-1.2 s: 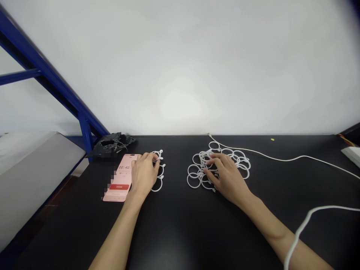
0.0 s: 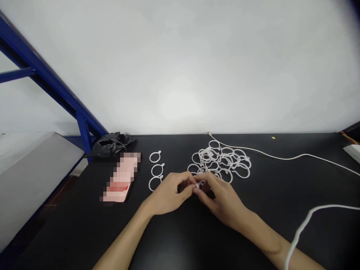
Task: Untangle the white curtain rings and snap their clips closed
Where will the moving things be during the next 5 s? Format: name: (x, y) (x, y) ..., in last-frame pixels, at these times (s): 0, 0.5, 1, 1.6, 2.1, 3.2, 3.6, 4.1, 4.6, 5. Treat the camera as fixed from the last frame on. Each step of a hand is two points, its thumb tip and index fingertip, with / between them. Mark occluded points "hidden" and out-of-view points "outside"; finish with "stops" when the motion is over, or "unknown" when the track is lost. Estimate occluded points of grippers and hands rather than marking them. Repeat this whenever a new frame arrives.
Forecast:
white curtain ring: (196, 187) (202, 216) (220, 162) hidden hidden hidden hidden hidden hidden hidden
white curtain ring: (157, 171) (157, 171) (159, 169) (192, 190) (200, 208) hidden hidden hidden hidden hidden
white curtain ring: (155, 157) (155, 157) (155, 157) (155, 157) (155, 157) (185, 172) (207, 206) (220, 167) hidden hidden
white curtain ring: (155, 184) (155, 184) (155, 184) (155, 184) (155, 184) (155, 184) (155, 184) (157, 185) (168, 176) (197, 198)
left hand: (194, 185)/(193, 191) (210, 207)/(197, 219) (157, 165)/(161, 163) (192, 181)/(191, 183) (206, 204)/(194, 213) (182, 171)/(180, 177) (204, 197)/(187, 211) (156, 177)/(169, 168) (169, 171)/(169, 174) (200, 195)/(192, 192)
right hand: (197, 187)/(195, 179) (187, 226)/(193, 215) (216, 164)/(218, 158) (197, 193)/(196, 185) (195, 205)/(205, 211) (207, 177)/(206, 165) (197, 208)/(213, 211) (216, 167)/(218, 167) (212, 170)/(212, 162) (198, 195)/(199, 196)

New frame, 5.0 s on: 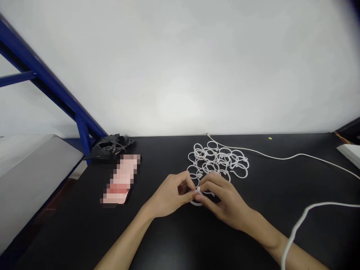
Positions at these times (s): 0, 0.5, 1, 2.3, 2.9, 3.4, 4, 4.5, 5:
white curtain ring: (196, 197) (206, 205) hidden hidden hidden hidden hidden hidden hidden
white curtain ring: (192, 172) (192, 172) (192, 172) (192, 172) (192, 172) (193, 174) (194, 178) (196, 181) (188, 172)
left hand: (200, 194)/(192, 192) (206, 201)/(190, 216) (178, 169)/(177, 158) unknown
right hand: (198, 195)/(199, 195) (196, 215)/(213, 212) (211, 169)/(215, 162) (200, 182)/(201, 168) (201, 180)/(201, 169) (202, 180)/(201, 168) (206, 179)/(201, 174) (209, 178)/(202, 182) (204, 180)/(199, 171)

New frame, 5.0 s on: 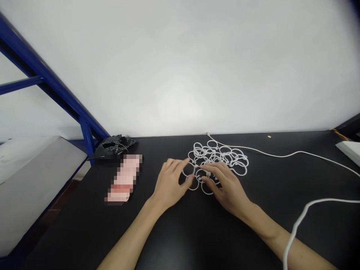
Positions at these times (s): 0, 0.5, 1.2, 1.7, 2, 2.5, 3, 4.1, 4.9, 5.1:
white curtain ring: (188, 170) (163, 162) (163, 162) (163, 162) (163, 162) (165, 161) (161, 160) stops
white curtain ring: (192, 183) (192, 182) (194, 178) (194, 179) (194, 181) (165, 162) (161, 163) stops
white curtain ring: (208, 187) (208, 187) (208, 187) (208, 187) (208, 187) (208, 187) (205, 184) (201, 177) (195, 176) (170, 161)
left hand: (190, 173)/(189, 159) (198, 187)/(194, 169) (197, 183)/(198, 169) (198, 184)/(199, 170) (199, 185)/(199, 173) (176, 167)/(179, 155) (204, 188)/(204, 188) (198, 180)/(198, 179) (195, 178)/(195, 165) (172, 165)/(171, 154)
right hand: (204, 177)/(199, 169) (202, 178)/(199, 172) (204, 178)/(198, 174) (205, 177)/(200, 177) (205, 177)/(199, 177) (212, 168)/(207, 165) (211, 168)/(206, 165) (208, 175)/(203, 172) (206, 177)/(201, 171) (207, 183)/(205, 175)

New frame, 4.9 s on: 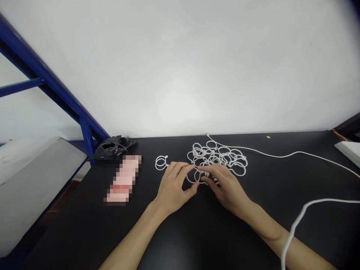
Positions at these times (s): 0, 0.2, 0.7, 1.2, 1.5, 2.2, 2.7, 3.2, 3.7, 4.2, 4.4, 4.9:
white curtain ring: (193, 175) (169, 162) (158, 167) (158, 167) (158, 167) (158, 167) (158, 167) (158, 167) (158, 167) (158, 167) hidden hidden
white curtain ring: hidden (200, 177) (194, 178) (192, 178) (192, 181) (177, 166) (155, 168) stops
white curtain ring: hidden hidden hidden hidden hidden (196, 173) (196, 175) (197, 174) (195, 179) (193, 178) (176, 166) (167, 161)
left hand: (194, 178)/(194, 165) (172, 165)/(170, 154) (195, 184)/(195, 170) (195, 185)/(197, 169) (197, 186)/(196, 173) (180, 169)/(181, 158) (178, 176)/(191, 165) (190, 184)/(198, 166) (198, 186)/(197, 170) (196, 183)/(195, 171) (177, 169)/(177, 159) (190, 180)/(194, 165)
right hand: (204, 177)/(199, 171) (206, 183)/(203, 176) (202, 182)/(198, 181) (201, 181)/(196, 176) (203, 181)/(198, 176) (201, 182)/(195, 171) (202, 182)/(194, 180) (204, 179)/(199, 176) (205, 180)/(200, 177) (203, 179)/(198, 172) (199, 177)/(197, 166) (202, 176)/(196, 174)

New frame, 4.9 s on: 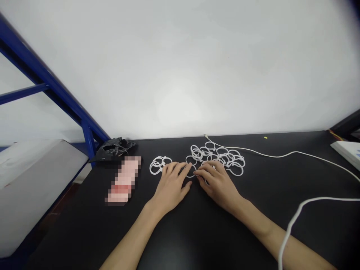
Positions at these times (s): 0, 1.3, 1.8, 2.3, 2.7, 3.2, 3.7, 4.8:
white curtain ring: (191, 170) (189, 178) (167, 164) (157, 174) stops
white curtain ring: (191, 160) (191, 160) (191, 167) (189, 175) (189, 178) (192, 181) (194, 182) (165, 164)
left hand: (188, 180)/(192, 165) (195, 182)/(197, 168) (169, 171)/(177, 156) (188, 176)/(189, 176) (199, 188)/(192, 183) (199, 190)/(195, 172) (199, 188)/(196, 174) (188, 180)/(197, 167)
right hand: (200, 176)/(194, 174) (200, 179)/(195, 177) (196, 179)/(190, 177) (200, 177)/(193, 175) (197, 182)/(192, 179) (199, 180)/(195, 179) (199, 178)/(198, 176) (199, 183)/(188, 179)

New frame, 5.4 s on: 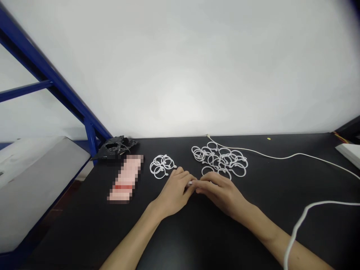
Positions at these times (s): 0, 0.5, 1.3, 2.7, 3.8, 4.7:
white curtain ring: (193, 183) (199, 185) (171, 161) (178, 158) stops
white curtain ring: (208, 172) (208, 172) (202, 172) (196, 183) (172, 164) (172, 164)
white curtain ring: hidden hidden hidden hidden (204, 166) (199, 184)
left hand: (195, 182)/(197, 186) (204, 193)/(204, 178) (178, 172)/(181, 156) (201, 190)/(200, 175) (190, 177)/(195, 165) (203, 195)/(202, 175)
right hand: (202, 189)/(193, 183) (203, 182)/(202, 184) (204, 176)/(204, 178) (202, 180)/(199, 182) (208, 171)/(205, 171) (202, 180)/(202, 184)

